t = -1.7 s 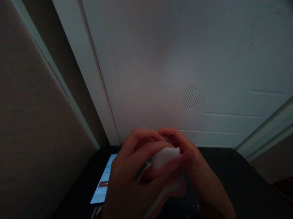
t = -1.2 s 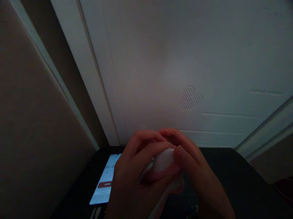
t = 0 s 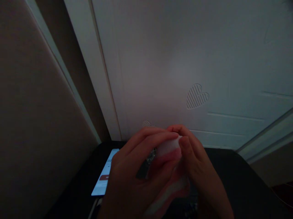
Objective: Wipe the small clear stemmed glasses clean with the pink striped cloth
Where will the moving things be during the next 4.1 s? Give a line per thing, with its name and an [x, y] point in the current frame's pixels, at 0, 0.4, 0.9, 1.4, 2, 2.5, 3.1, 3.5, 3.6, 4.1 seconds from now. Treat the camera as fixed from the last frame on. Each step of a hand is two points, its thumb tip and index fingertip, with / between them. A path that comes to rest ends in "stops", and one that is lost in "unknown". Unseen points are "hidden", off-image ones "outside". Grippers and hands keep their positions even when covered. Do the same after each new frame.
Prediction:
pink and white striped cloth: [169, 173] [170, 172] [170, 164] [168, 168] [175, 170] [176, 170] [174, 163] [172, 163] [170, 164] [169, 171]
small clear stemmed glass: hidden hidden [179, 135] [178, 136] [183, 145] [184, 143] [180, 144] [175, 136] [174, 134] [178, 139]
left hand: [170, 154]/[177, 140] [161, 157]/[177, 141] [158, 149]/[167, 133] [161, 140]/[162, 132] [168, 144]/[171, 135] [170, 148]/[173, 136] [165, 146]/[163, 145] [165, 144]/[162, 135] [162, 142]/[161, 135] [161, 141]/[164, 137]
right hand: [177, 136]/[168, 135] [172, 138]/[168, 135] [176, 138]/[175, 129] [165, 148]/[166, 140] [171, 145]/[173, 131] [172, 145]/[167, 135] [172, 147]/[170, 149] [169, 142]/[169, 139] [168, 141]/[167, 141] [166, 141]/[165, 137]

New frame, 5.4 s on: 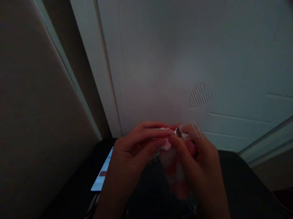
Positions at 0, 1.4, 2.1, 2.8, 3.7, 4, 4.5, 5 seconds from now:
pink and white striped cloth: [174, 164] [169, 169] [172, 171] [176, 172] [171, 167] [167, 164] [171, 166] [170, 168]
small clear stemmed glass: [182, 133] [183, 143] [177, 135] [173, 137] [162, 136] [160, 133] [170, 134] [171, 136]
left hand: [164, 137]/[170, 132] [165, 136]/[162, 133] [161, 137]/[162, 134] [162, 149]/[162, 146] [160, 146]/[159, 143] [156, 142]/[156, 143] [155, 140]/[161, 138] [159, 144]/[160, 141]
right hand: [172, 137]/[171, 140] [164, 142]/[167, 140] [167, 142]/[166, 142] [167, 148]/[163, 147] [161, 150]/[159, 145] [156, 145]/[158, 144] [162, 144]/[162, 142] [163, 145]/[163, 143]

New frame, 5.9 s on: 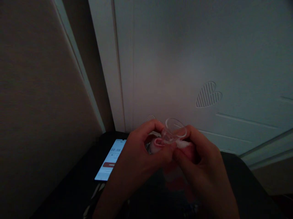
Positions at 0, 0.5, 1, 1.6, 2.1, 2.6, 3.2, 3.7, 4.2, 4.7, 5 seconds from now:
pink and white striped cloth: [174, 167] [187, 164] [181, 159] [178, 165] [178, 167] [175, 170] [179, 172] [187, 170] [185, 168] [178, 167] [177, 170]
small clear stemmed glass: [172, 132] [197, 130] [193, 129] [196, 124] [192, 126] [180, 135] [175, 129] [190, 127] [184, 126] [184, 132] [188, 127]
left hand: [173, 144]/[170, 141] [178, 145]/[179, 133] [176, 143]/[173, 126] [174, 143]/[173, 133] [169, 143]/[173, 144] [177, 144]/[171, 138] [173, 144]/[171, 138] [175, 143]/[177, 137] [171, 138]/[173, 134] [170, 136]/[171, 134] [170, 137]/[175, 134]
right hand: [169, 147]/[173, 151] [184, 138]/[183, 135] [178, 135]/[180, 134] [183, 135]/[182, 129] [180, 138]/[179, 139] [175, 144]/[170, 146] [180, 143]/[174, 141] [183, 141]/[185, 145] [179, 141]/[178, 141] [174, 141]/[174, 139] [175, 140]/[175, 136]

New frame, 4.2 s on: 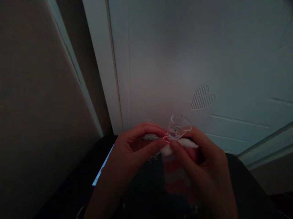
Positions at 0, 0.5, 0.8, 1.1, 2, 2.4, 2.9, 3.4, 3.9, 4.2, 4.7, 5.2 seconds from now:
pink and white striped cloth: [178, 169] [172, 169] [171, 171] [173, 175] [176, 168] [174, 168] [173, 168] [168, 160] [155, 148] [159, 155] [172, 148] [189, 164]
small clear stemmed glass: [177, 129] [178, 135] [180, 130] [185, 127] [176, 123] [170, 131] [168, 136] [151, 125] [138, 118] [144, 121] [148, 124] [161, 134]
left hand: [166, 142]/[167, 138] [165, 139]/[165, 137] [164, 141]/[169, 137] [174, 148]/[173, 131] [166, 139]/[164, 137] [165, 140]/[165, 133] [165, 143]/[166, 137] [157, 133]/[158, 129] [149, 126]/[150, 121] [154, 131]/[154, 125] [155, 129]/[161, 126] [165, 140]/[166, 143]
right hand: [172, 144]/[172, 144] [169, 144]/[169, 142] [169, 143]/[169, 139] [174, 137]/[173, 136] [173, 135]/[173, 139] [165, 143]/[166, 146] [166, 145]/[164, 143] [171, 141]/[171, 143] [170, 145]/[166, 142] [169, 143]/[170, 134] [186, 135]/[186, 139] [198, 131]/[193, 136]

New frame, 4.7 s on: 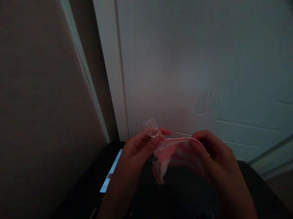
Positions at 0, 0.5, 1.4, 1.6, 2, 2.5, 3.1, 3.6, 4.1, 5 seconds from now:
pink and white striped cloth: [178, 155] [195, 172] [181, 158] [177, 155] [182, 163] [185, 171] [182, 166] [185, 171] [190, 170] [187, 173]
small clear stemmed glass: [154, 132] [166, 142] [170, 146] [168, 146] [181, 142] [184, 143] [180, 139] [181, 143] [186, 145] [178, 150]
left hand: [161, 137]/[166, 134] [170, 147]/[171, 151] [175, 149]/[171, 164] [175, 149]/[171, 162] [177, 154]/[169, 138] [170, 152]/[171, 140] [162, 139]/[167, 130] [170, 144]/[172, 150] [176, 155]/[177, 148] [175, 148]/[176, 159]
right hand: [191, 142]/[191, 146] [202, 138]/[197, 143] [190, 146]/[182, 142] [183, 150]/[180, 148] [195, 145]/[195, 147] [203, 148]/[205, 149] [202, 150]/[202, 152] [207, 155]/[207, 157] [211, 153]/[210, 154] [200, 156]/[198, 155]

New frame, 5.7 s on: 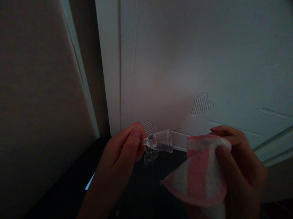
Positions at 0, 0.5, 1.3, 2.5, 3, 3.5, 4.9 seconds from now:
pink and white striped cloth: [201, 173] [215, 172] [167, 186] hidden hidden hidden [150, 156]
small clear stemmed glass: [156, 142] [167, 143] [182, 161] [189, 158] [192, 153] [182, 148] hidden
left hand: [147, 129]/[147, 153] [163, 144]/[162, 154] [182, 162]/[175, 169] unknown
right hand: [217, 148]/[214, 151] [227, 159]/[216, 149] [197, 182]/[194, 157] [190, 157]/[189, 155] [193, 151]/[193, 147] [179, 145]/[178, 140] [186, 146]/[183, 147]

